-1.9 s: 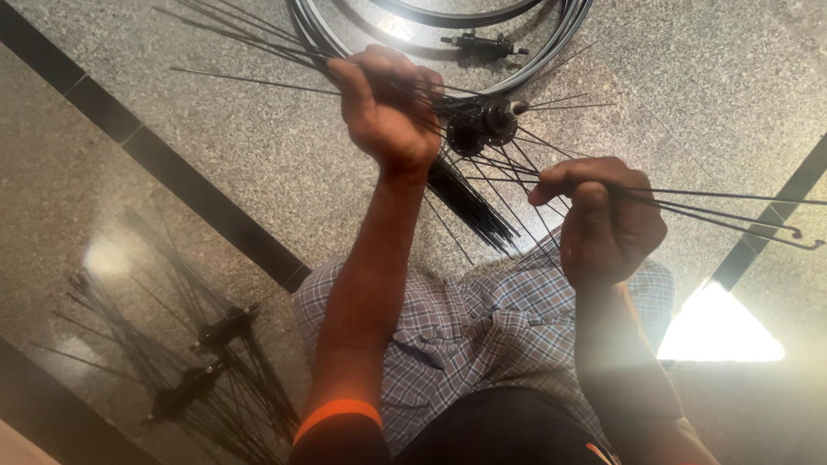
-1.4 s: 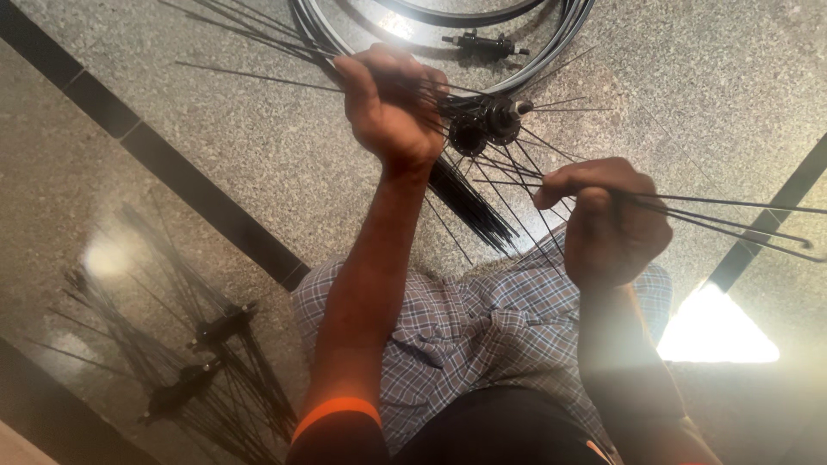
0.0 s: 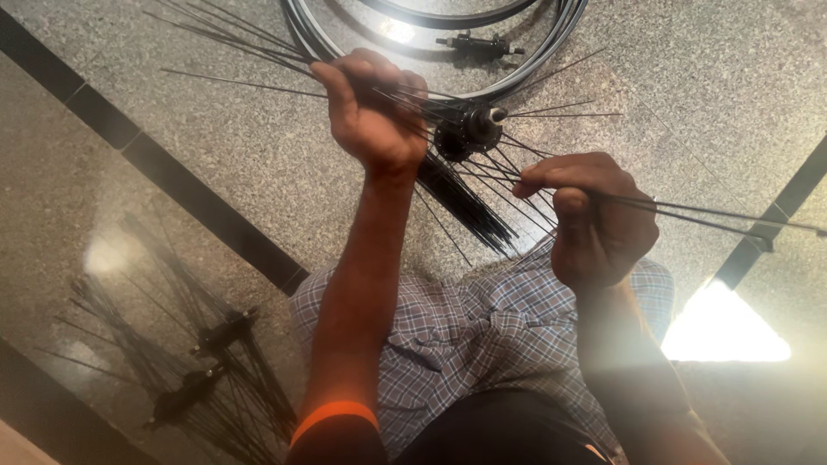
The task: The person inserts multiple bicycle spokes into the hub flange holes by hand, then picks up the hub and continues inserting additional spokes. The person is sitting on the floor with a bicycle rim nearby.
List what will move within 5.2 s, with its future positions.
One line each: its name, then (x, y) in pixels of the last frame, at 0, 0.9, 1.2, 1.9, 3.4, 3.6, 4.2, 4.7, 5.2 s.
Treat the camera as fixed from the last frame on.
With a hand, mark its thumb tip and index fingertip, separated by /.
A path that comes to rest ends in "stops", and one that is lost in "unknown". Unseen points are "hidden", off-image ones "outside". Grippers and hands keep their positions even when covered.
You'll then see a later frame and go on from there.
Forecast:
black bicycle hub with spokes: (467, 132) (467, 139) (464, 138) (444, 122) (425, 118) (426, 115) (425, 143) stops
pair of black spokes: hidden hidden hidden hidden hidden hidden (492, 201) (717, 130) (642, 181)
left hand: (318, 68)/(367, 78) (325, 70)/(370, 81) (321, 68)/(369, 82) (298, 69)/(354, 82) (271, 78)/(321, 73) (275, 73)/(323, 68) (281, 64)/(331, 77) (282, 60)/(333, 75) (303, 73)/(350, 83)
right hand: (572, 198)/(546, 178) (550, 186)/(535, 165) (497, 166)/(498, 147) (448, 207)/(449, 206) (466, 170)/(471, 167) (446, 184)/(453, 167) (469, 184)/(474, 187) (732, 127)/(705, 122) (753, 186)/(722, 150)

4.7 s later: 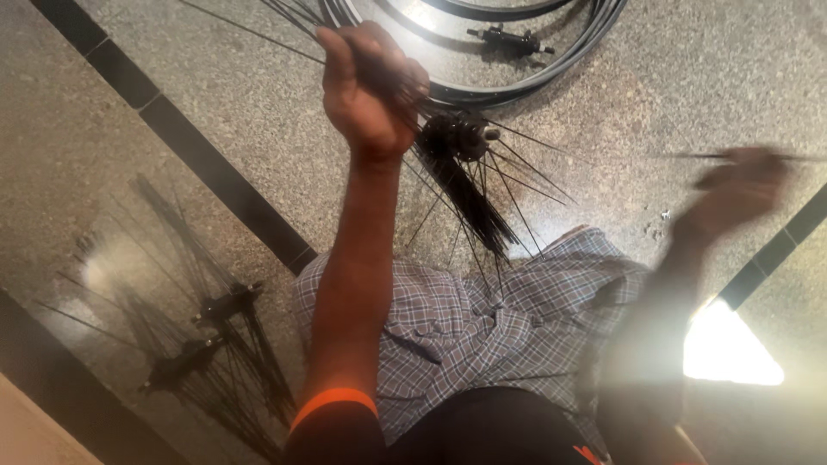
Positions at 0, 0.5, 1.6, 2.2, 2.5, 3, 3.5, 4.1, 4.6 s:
black bicycle hub with spokes: (456, 138) (462, 139) (470, 145) (470, 145) (469, 146) (462, 144) (456, 140) (460, 146) (418, 130)
pair of black spokes: (747, 158) (678, 201) (630, 159) (605, 147) hidden hidden hidden hidden hidden
left hand: (321, 36)/(372, 58) (342, 53)/(389, 68) (352, 48)/(400, 67) (349, 45)/(396, 64) (343, 46)/(388, 66) (342, 57)/(394, 80) (346, 54)/(404, 81) (337, 48)/(393, 74) (315, 41)/(368, 71)
right hand: (762, 156)/(735, 148) (797, 220)/(768, 180) (611, 163)/(592, 133) (569, 149)/(547, 129) (513, 156)/(519, 128) (591, 124)/(584, 125) (464, 144)/(473, 125) (576, 124)/(567, 122) (445, 179)/(474, 166)

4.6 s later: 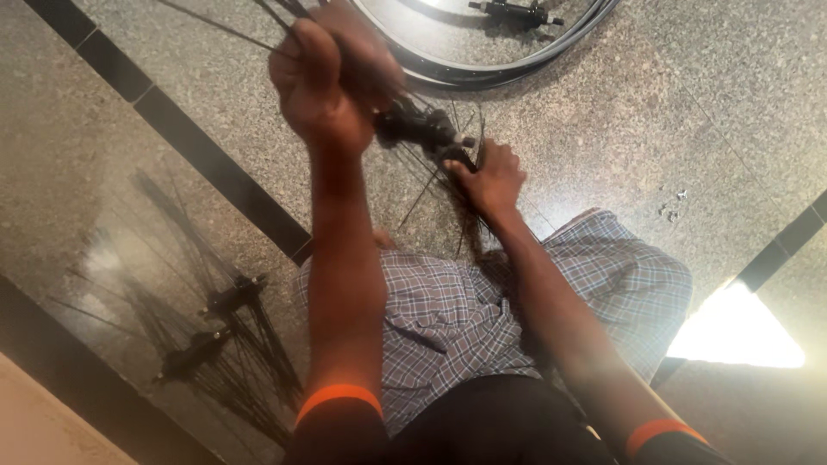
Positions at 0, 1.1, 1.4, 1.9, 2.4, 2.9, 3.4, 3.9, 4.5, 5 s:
black bicycle hub with spokes: (416, 127) (426, 136) (431, 139) (437, 148) (464, 155) (477, 149) (476, 149) (473, 149) (470, 153) (467, 151)
large bunch of black spokes: (476, 168) (647, 110) (589, 136) (693, 89) (699, 135) (683, 212) (665, 218) (593, 192) (692, 224) (684, 224)
left hand: (302, 35)/(360, 65) (288, 23)/(339, 44) (292, 19)/(346, 45) (309, 28)/(361, 60) (338, 38)/(386, 75) (352, 36)/(399, 65) (347, 36)/(396, 65) (346, 36)/(393, 66) (339, 32)/(387, 61) (336, 31)/(384, 61)
right hand: (449, 168)/(480, 154) (645, 101)/(626, 95) (578, 132)/(571, 131) (657, 99)/(645, 99) (668, 137)/(646, 126) (666, 207)/(667, 175) (641, 212)/(637, 178) (530, 174)/(539, 160) (662, 214)/(657, 185) (646, 197)/(630, 180)

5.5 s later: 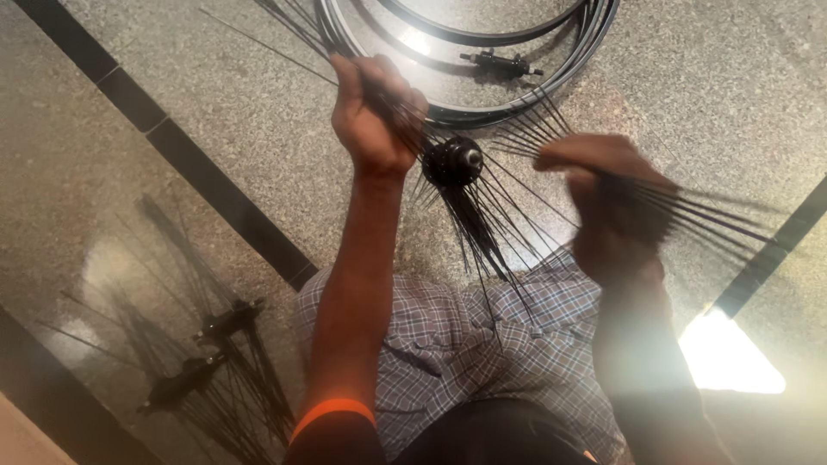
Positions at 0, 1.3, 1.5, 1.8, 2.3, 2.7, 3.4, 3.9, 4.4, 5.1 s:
black bicycle hub with spokes: (452, 161) (458, 165) (457, 164) (458, 160) (467, 145) (468, 146) (471, 143) (473, 139) (477, 140) (478, 153)
large bunch of black spokes: (620, 185) (618, 201) (576, 174) (660, 164) (664, 180) (671, 168) (676, 167) (662, 171) (662, 139) (632, 130)
left hand: (333, 60)/(374, 81) (343, 58)/(386, 84) (343, 57)/(384, 82) (339, 59)/(381, 80) (333, 73)/(381, 86) (335, 72)/(382, 92) (335, 73)/(384, 90) (338, 75)/(388, 95) (344, 73)/(392, 95) (346, 69)/(392, 92)
right hand: (564, 170)/(547, 166) (567, 185)/(547, 180) (511, 161)/(521, 164) (595, 155)/(574, 160) (672, 171)/(631, 167) (680, 156)/(641, 157) (682, 149)/(640, 154) (670, 156)/(633, 158) (655, 128)/(618, 133) (574, 122)/(567, 121)

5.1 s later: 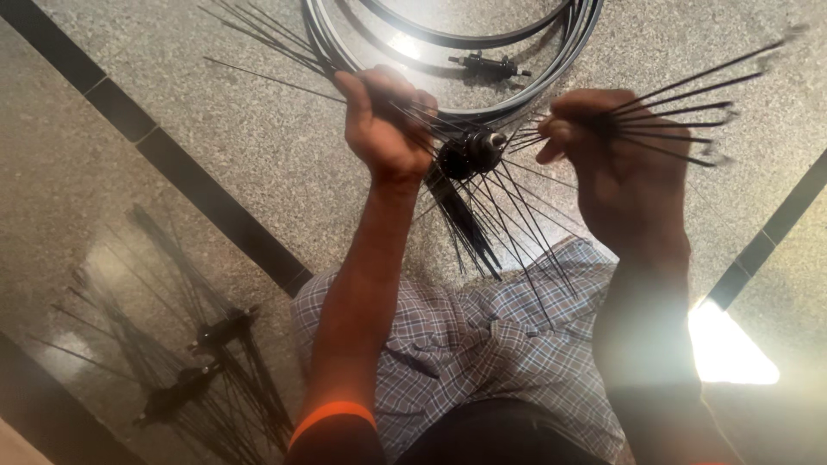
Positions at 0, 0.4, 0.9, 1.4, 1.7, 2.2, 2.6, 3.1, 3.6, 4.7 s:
black bicycle hub with spokes: (470, 152) (466, 150) (465, 150) (466, 150) (449, 154) (436, 163) (442, 160) (448, 159) stops
large bunch of black spokes: (620, 124) (682, 199) (639, 160) (615, 180) (703, 127) (506, 196) (515, 193) (673, 120) (650, 197) (632, 214)
left hand: (338, 73)/(384, 95) (332, 73)/(377, 90) (332, 72)/(377, 88) (332, 72)/(380, 94) (321, 66)/(366, 91) (320, 56)/(367, 84) (329, 55)/(374, 81) (327, 57)/(371, 85) (338, 62)/(379, 84) (344, 63)/(382, 84)
right hand: (564, 118)/(557, 117) (681, 193)/(641, 182) (622, 159)/(592, 157) (562, 189)/(548, 202) (697, 114)/(673, 115) (490, 190)/(498, 206) (496, 174)/(507, 192) (676, 119)/(642, 119) (686, 216)/(652, 184) (632, 224)/(598, 202)

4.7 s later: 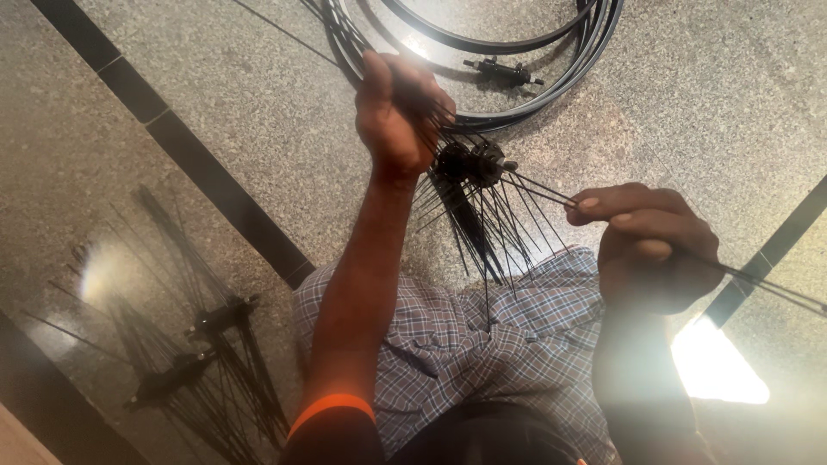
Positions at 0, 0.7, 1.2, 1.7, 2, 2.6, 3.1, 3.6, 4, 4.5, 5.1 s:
black bicycle hub with spokes: (470, 163) (473, 163) (477, 163) (478, 175) (490, 207) (539, 281) (557, 287) (501, 188) (493, 163) (537, 164) (542, 148)
large bunch of black spokes: (653, 236) (661, 212) hidden hidden hidden hidden hidden hidden hidden hidden hidden
left hand: (368, 61)/(404, 85) (375, 62)/(411, 88) (384, 58)/(418, 79) (399, 63)/(432, 92) (457, 108)/(476, 139) (613, 209)/(581, 239) (618, 199)/(590, 226) (527, 95)/(520, 131) (535, 94)/(532, 98) (510, 167)/(519, 116) (496, 143)/(503, 125)
right hand: (653, 247)/(619, 221) (642, 212)/(613, 191) (662, 209)/(660, 168) (580, 198)/(568, 166) (502, 155)/(493, 152) (521, 160)/(517, 184) (596, 170)/(598, 118) (537, 116)/(521, 76) (484, 136)/(477, 113) (635, 131)/(609, 105) (656, 111)/(631, 93)

